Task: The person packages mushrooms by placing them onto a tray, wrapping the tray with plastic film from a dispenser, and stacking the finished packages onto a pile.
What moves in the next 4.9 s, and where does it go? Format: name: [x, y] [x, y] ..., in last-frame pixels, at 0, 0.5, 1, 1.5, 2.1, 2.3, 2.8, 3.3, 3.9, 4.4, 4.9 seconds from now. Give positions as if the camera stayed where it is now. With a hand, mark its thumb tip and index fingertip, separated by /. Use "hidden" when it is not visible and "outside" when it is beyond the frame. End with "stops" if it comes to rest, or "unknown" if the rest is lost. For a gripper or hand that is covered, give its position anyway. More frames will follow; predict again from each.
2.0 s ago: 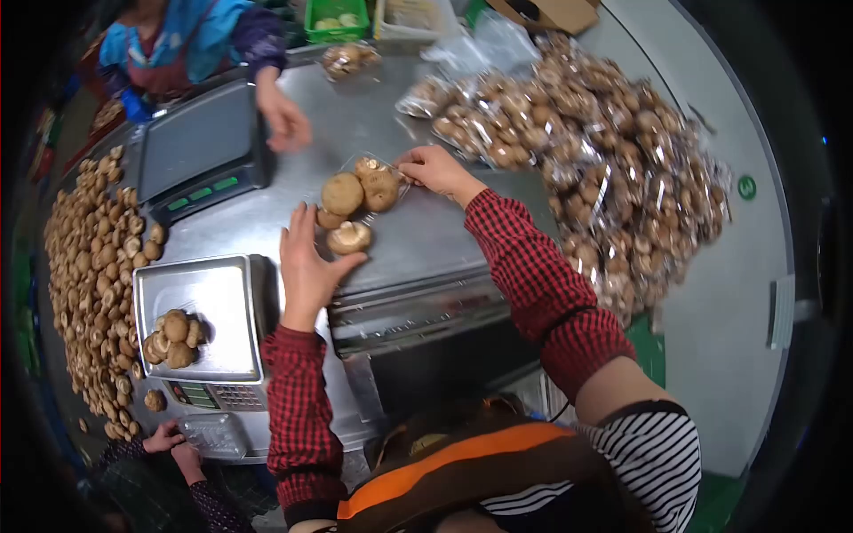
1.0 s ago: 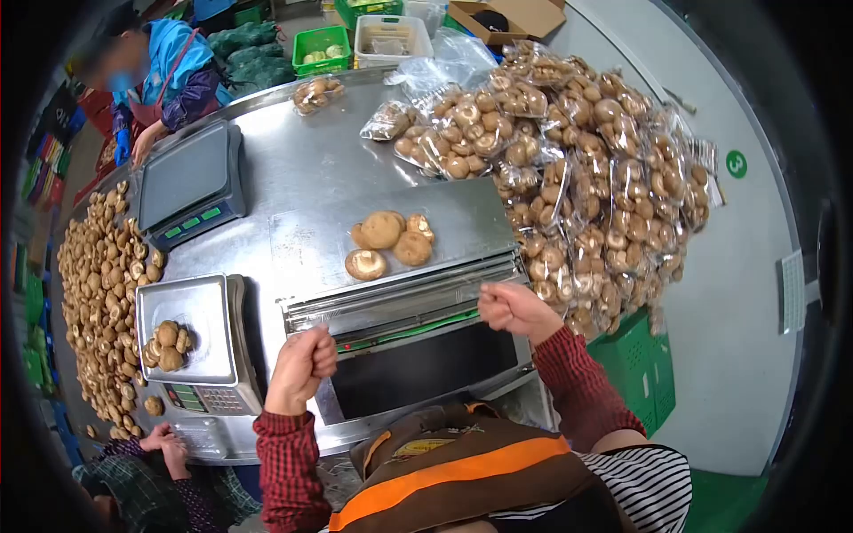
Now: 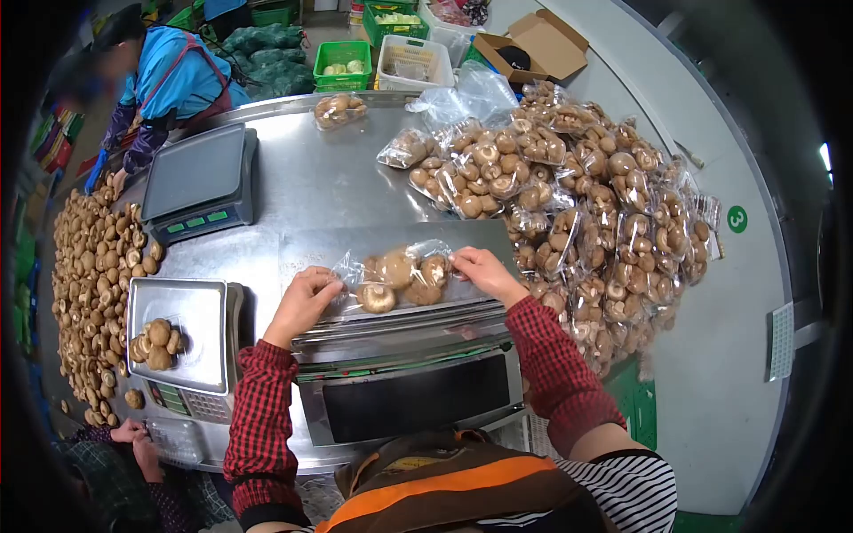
clear tray of mushrooms: [400, 278] [416, 387] [447, 414] [455, 470] [641, 157] [609, 133] hidden hidden hidden hidden hidden
clear tray of mushrooms: [157, 344] [157, 344] [157, 344] [157, 344] [152, 346] [151, 346] [146, 348] [173, 331] [402, 275] [407, 275] [399, 273]
clear plastic wrapping film: [400, 278] [422, 381] hidden hidden hidden hidden hidden hidden [410, 332] [416, 343] [396, 271]
left hand: [338, 284]/[338, 284] [359, 370]/[353, 391] [414, 381]/[403, 390] [451, 451]/[483, 454] [387, 327]/[398, 333] [352, 335]/[360, 334] [130, 354]/[127, 355] [137, 337]/[145, 329] [347, 282]/[327, 264] [320, 341]/[311, 370] [373, 254]/[367, 250]
right hand: [449, 255]/[450, 272] [482, 364]/[467, 377] [504, 407]/[496, 413] [486, 456]/[468, 440] [662, 178]/[654, 180] [664, 145]/[652, 142] [198, 316]/[204, 319] [184, 328]/[211, 296] [457, 272]/[469, 258] [498, 319]/[511, 335] [443, 226]/[434, 236]

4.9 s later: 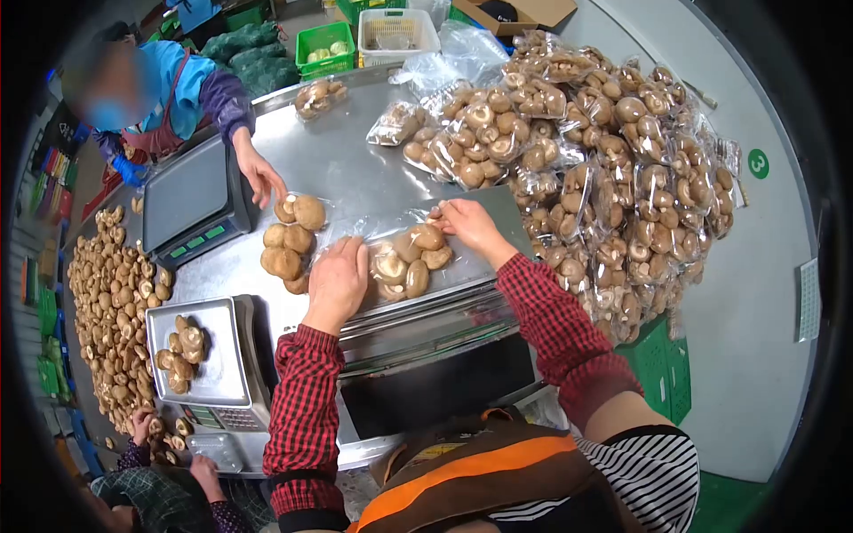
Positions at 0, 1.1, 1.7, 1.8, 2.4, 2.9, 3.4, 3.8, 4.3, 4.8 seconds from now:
clear tray of mushrooms: [400, 261] [435, 377] [475, 387] [497, 396] [481, 424] [604, 66] hidden hidden hidden hidden
clear tray of mushrooms: [292, 243] [292, 243] [292, 243] [292, 243] [292, 243] [292, 243] [292, 243] [304, 261] [396, 267] [396, 267]
clear plastic wrapping film: [397, 260] [435, 368] hidden hidden hidden hidden [414, 331] [414, 331] [414, 331] [403, 279]
left hand: [364, 250]/[359, 245] [360, 382]/[365, 397] [447, 368]/[438, 375] [469, 386]/[465, 382] [490, 400]/[527, 438] [423, 335]/[430, 334] [308, 320]/[264, 315] [346, 284]/[296, 236] [323, 342]/[307, 354] [246, 307]/[276, 335]
right hand: [440, 204]/[433, 216] [505, 362]/[494, 368] [525, 382]/[520, 382] [514, 400]/[518, 393] [530, 424]/[516, 406] [636, 62]/[660, 63] [368, 154]/[362, 136] [312, 243]/[326, 232] [490, 300]/[511, 302] [552, 213]/[555, 241]

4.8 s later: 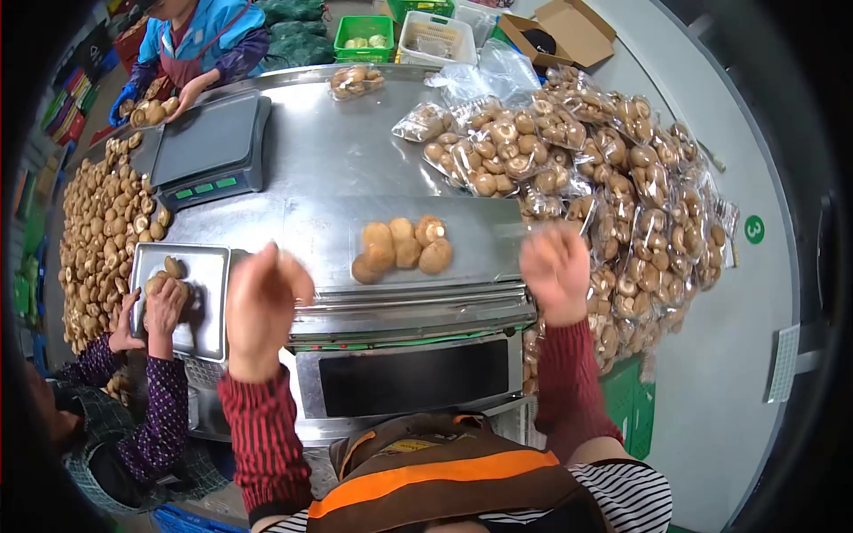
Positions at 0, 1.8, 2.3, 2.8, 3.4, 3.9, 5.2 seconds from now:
clear tray of mushrooms: [401, 249] [443, 406] [471, 476] [624, 295] hidden hidden hidden
clear tray of mushrooms: [165, 284] [165, 284] [165, 284] [165, 284] [165, 284] [183, 293] [494, 221]
clear tray of mushrooms: [151, 109] [151, 109] [151, 109] [151, 109] [151, 109] [151, 109] [304, 201]
clear plastic wrapping film: [411, 260] [436, 401] hidden hidden hidden hidden [397, 312]
left hand: [265, 242]/[289, 276] [383, 371]/[369, 378] [464, 436]/[471, 433] [502, 339]/[526, 346] [213, 315]/[213, 313] [166, 300]/[167, 302] [311, 165]/[286, 162]
right hand: [561, 224]/[561, 248] [508, 402]/[503, 407] [458, 456]/[448, 440] [654, 315]/[641, 305] [310, 223]/[309, 224] [183, 282]/[198, 246] [476, 201]/[492, 185]

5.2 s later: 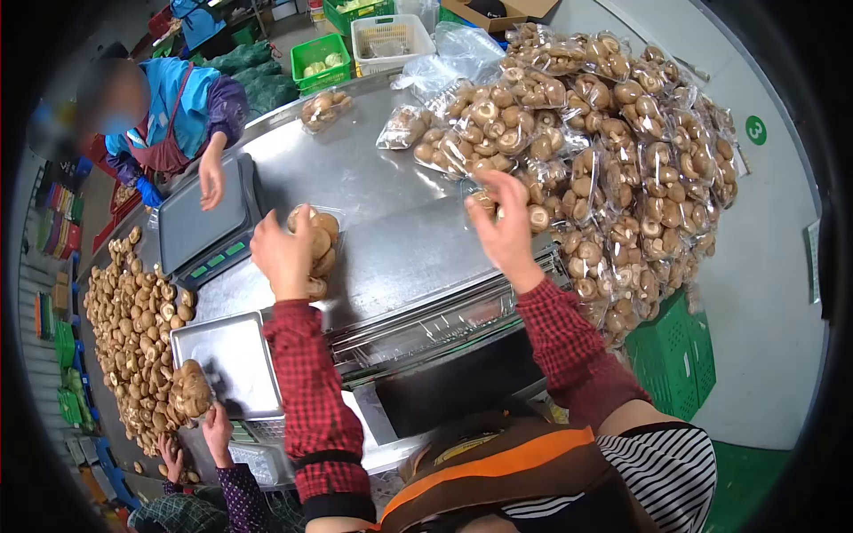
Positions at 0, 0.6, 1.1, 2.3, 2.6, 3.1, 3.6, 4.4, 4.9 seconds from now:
clear tray of mushrooms: [501, 209] [508, 206] [508, 206] [508, 206] [508, 206] [508, 206] [508, 206] [508, 206] [428, 245]
clear tray of mushrooms: [312, 249] [418, 268] [404, 269] [405, 274] [434, 308] [493, 397] [535, 459] [644, 116] hidden
clear plastic wrapping film: [433, 328] [433, 328] [445, 327] [404, 277] [436, 310] [493, 397] hidden hidden [457, 311]
left hand: [307, 212]/[283, 217] [422, 240]/[406, 220] [368, 339]/[364, 360] [355, 298]/[352, 288] [366, 309]/[372, 329] [425, 385]/[416, 400] [515, 429]/[523, 433] [497, 254]/[491, 250] [429, 272]/[399, 235]
right hand: [477, 198]/[488, 176] [536, 257]/[537, 255] [505, 289]/[515, 302] [459, 245]/[467, 246] [497, 271]/[493, 292] [566, 376]/[562, 388] [539, 446]/[517, 449] [671, 122]/[649, 123] [442, 228]/[453, 206]

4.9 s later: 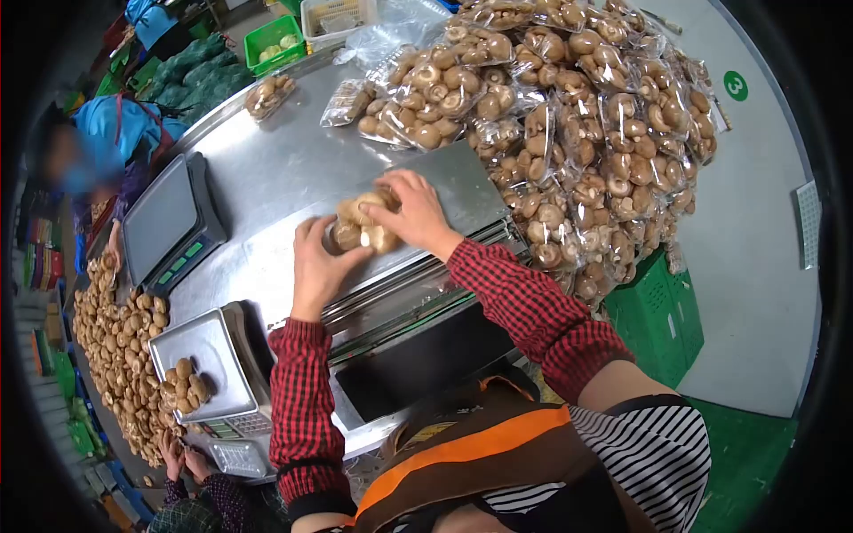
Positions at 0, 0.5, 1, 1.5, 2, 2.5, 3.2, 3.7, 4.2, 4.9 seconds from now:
clear tray of mushrooms: [365, 224] [372, 237] [372, 237] [370, 241] [368, 245] [424, 350] [496, 414] [554, 325] [690, 100] hidden
clear tray of mushrooms: hidden [131, 232] [131, 232] [131, 232] [131, 232] [131, 232] [131, 232] [131, 232] [131, 232] [313, 249]
clear plastic wrapping film: [400, 290] [401, 303] [359, 246] [373, 238] [369, 245] [422, 344] hidden hidden hidden [375, 316]
left hand: [366, 253]/[333, 218] [339, 329]/[321, 337] [209, 301]/[234, 300] [351, 286]/[316, 228] [310, 269]/[309, 272] [352, 361]/[351, 386] [469, 390]/[473, 381] [495, 332]/[565, 333] [412, 309]/[419, 305] [343, 266]/[284, 227]
right hand: [373, 206]/[386, 180] [466, 264]/[484, 259] [482, 140]/[466, 162] [382, 172]/[392, 182] [414, 206]/[418, 218] [489, 318]/[486, 335] [546, 383]/[501, 383] [588, 306]/[581, 277] [700, 94]/[709, 102] [297, 219]/[312, 204]

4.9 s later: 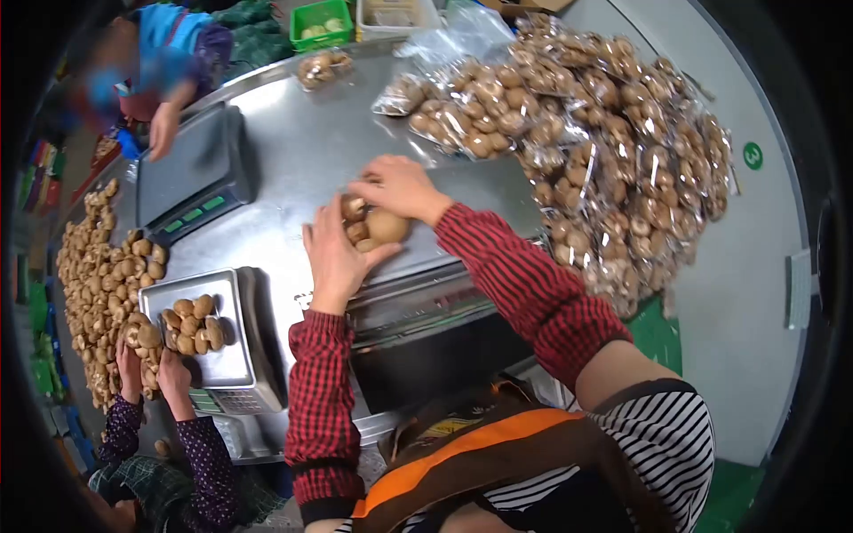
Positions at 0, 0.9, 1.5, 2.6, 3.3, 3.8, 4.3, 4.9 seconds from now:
clear tray of mushrooms: [373, 224] [444, 229] [420, 234] [469, 370] [543, 453] [667, 109] hidden hidden
clear plastic wrapping film: [420, 304] [471, 316] [427, 229] [472, 371] hidden hidden hidden hidden
left hand: [395, 248]/[342, 196] [336, 336]/[343, 372] [411, 274]/[377, 204] [411, 366]/[408, 380] [578, 467]/[583, 447] [487, 293]/[503, 297] [272, 343]/[268, 340] [173, 329]/[181, 336]
right hand: [355, 192]/[368, 181] [560, 251]/[575, 276] [451, 171]/[456, 197] [532, 346]/[530, 354] [556, 441]/[538, 431] [707, 130]/[697, 123] [530, 103]/[526, 93] [217, 326]/[230, 285]

